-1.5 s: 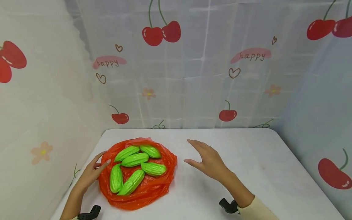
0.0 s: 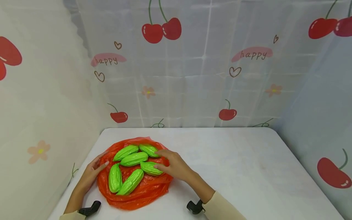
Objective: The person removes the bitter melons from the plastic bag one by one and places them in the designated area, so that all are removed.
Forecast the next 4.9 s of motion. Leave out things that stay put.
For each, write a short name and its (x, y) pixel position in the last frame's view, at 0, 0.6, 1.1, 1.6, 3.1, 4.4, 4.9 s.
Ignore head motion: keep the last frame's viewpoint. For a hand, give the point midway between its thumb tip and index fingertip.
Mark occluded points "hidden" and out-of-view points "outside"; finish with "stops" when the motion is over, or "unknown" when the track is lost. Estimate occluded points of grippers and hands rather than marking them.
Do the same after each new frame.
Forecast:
right hand: (156, 160) (157, 163) (157, 166) (156, 169) (157, 169) (158, 166) (159, 164)

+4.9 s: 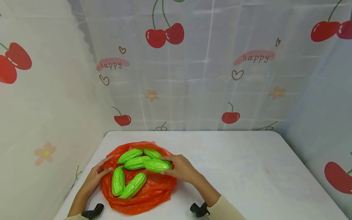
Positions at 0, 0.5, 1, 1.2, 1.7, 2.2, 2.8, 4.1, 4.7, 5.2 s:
green bitter melon: (158, 165) (161, 161) (165, 157) (166, 157) (172, 151) (179, 147) (185, 144) (197, 143) (200, 144) (201, 147)
right hand: (162, 166) (166, 162) (169, 159) (171, 158) (177, 153) (184, 148) (190, 145) (202, 143) (205, 145) (205, 147)

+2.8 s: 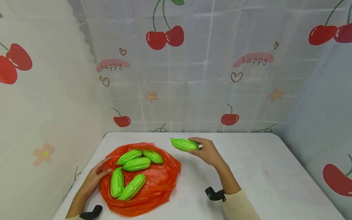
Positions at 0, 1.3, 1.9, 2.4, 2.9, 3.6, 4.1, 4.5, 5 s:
green bitter melon: (185, 145) (197, 144) (200, 146) (200, 148) stops
right hand: (190, 146) (202, 145) (204, 147) (205, 148) (205, 149) (205, 148) (208, 144) (206, 141) (201, 141)

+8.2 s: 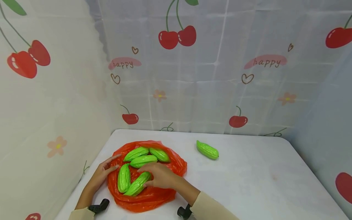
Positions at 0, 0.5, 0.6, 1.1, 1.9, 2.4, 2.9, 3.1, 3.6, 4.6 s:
green bitter melon: (138, 184) (138, 184) (137, 185) (137, 185) (139, 183) (141, 182) (147, 179) (149, 176) (156, 169) (171, 155)
right hand: (142, 179) (143, 181) (143, 181) (144, 181) (145, 181) (147, 178) (154, 176) (156, 174) (164, 167) (178, 154)

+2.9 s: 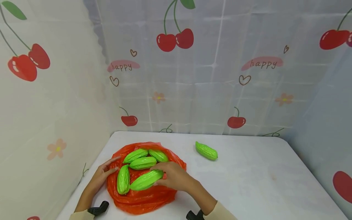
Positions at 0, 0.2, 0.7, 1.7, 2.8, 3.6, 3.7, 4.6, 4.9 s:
green bitter melon: (146, 180) (148, 177) (155, 170) (171, 155) (185, 146) (194, 142) (196, 142) (209, 139) (213, 140)
right hand: (153, 177) (156, 175) (163, 168) (178, 155) (191, 146) (201, 142) (203, 142) (216, 139) (219, 140)

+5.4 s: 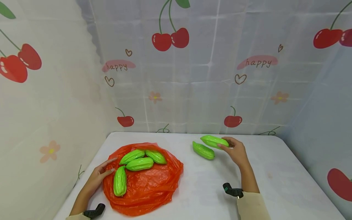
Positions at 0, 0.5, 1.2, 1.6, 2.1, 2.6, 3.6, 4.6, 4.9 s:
green bitter melon: (215, 142) (218, 144) (219, 147) (219, 148) (219, 149) (219, 148) (216, 148) stops
right hand: (222, 141) (226, 143) (225, 146) (225, 147) (225, 147) (225, 148) (226, 145) (209, 135) (200, 137)

